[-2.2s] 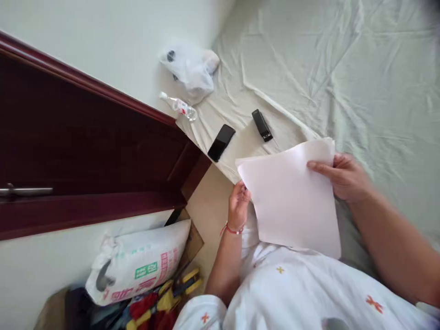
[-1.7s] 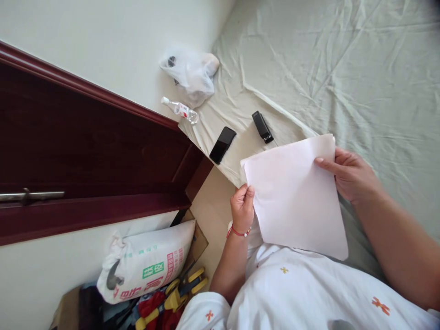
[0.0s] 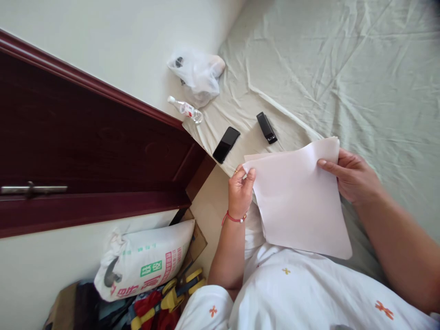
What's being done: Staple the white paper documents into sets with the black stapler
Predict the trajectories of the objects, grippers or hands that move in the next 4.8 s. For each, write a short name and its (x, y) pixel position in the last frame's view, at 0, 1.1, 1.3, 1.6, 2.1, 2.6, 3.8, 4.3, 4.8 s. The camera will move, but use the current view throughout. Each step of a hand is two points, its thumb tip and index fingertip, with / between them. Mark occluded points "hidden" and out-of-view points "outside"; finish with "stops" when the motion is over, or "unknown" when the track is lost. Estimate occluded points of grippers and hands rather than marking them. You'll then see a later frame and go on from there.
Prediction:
stack of white paper sheets: (300, 196) (297, 195) (299, 198) (299, 206) (302, 207) (306, 202) (312, 210) (321, 194) (328, 179)
left hand: (254, 170)/(257, 175) (258, 175)/(255, 163) (262, 177)/(262, 176) (266, 178)/(270, 176) (266, 180)/(274, 185) (267, 197)/(279, 205) (270, 203)/(273, 217) (282, 200)/(282, 204) (266, 148)/(263, 153)
right hand: (317, 162)/(315, 156) (310, 171)/(308, 169) (315, 163)/(325, 133) (299, 163)/(282, 140) (272, 163)/(273, 172) (273, 142)/(273, 153) (278, 149)/(279, 155) (280, 143)/(283, 150) (276, 138)/(281, 143)

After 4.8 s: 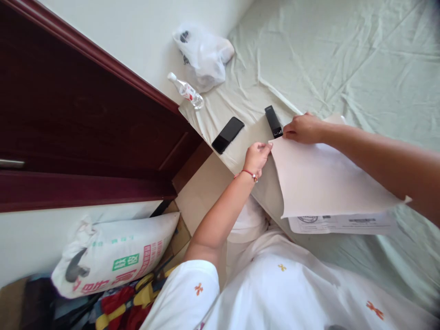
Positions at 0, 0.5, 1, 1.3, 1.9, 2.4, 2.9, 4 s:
stack of white paper sheets: (329, 178) (328, 180) (335, 174) (335, 170) (332, 166) (329, 166) (326, 177) (283, 171)
left hand: (271, 143)/(268, 148) (274, 144)/(268, 145) (277, 140)/(271, 141) (276, 138)/(274, 140) (281, 144)/(276, 122) (280, 146)/(277, 124) (289, 155)/(268, 126) (257, 180)/(257, 175)
right hand: (282, 134)/(286, 140) (287, 131)/(287, 138) (287, 128)/(289, 133) (287, 124)/(288, 130) (287, 124)/(288, 129) (287, 125)/(288, 130) (294, 126)/(294, 135) (312, 172)/(310, 181)

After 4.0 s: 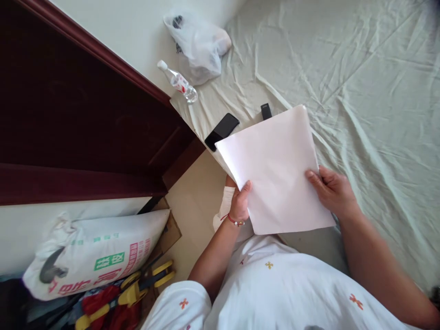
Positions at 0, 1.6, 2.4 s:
right hand: (305, 175)/(303, 182) (311, 174)/(315, 176) (321, 166)/(319, 169)

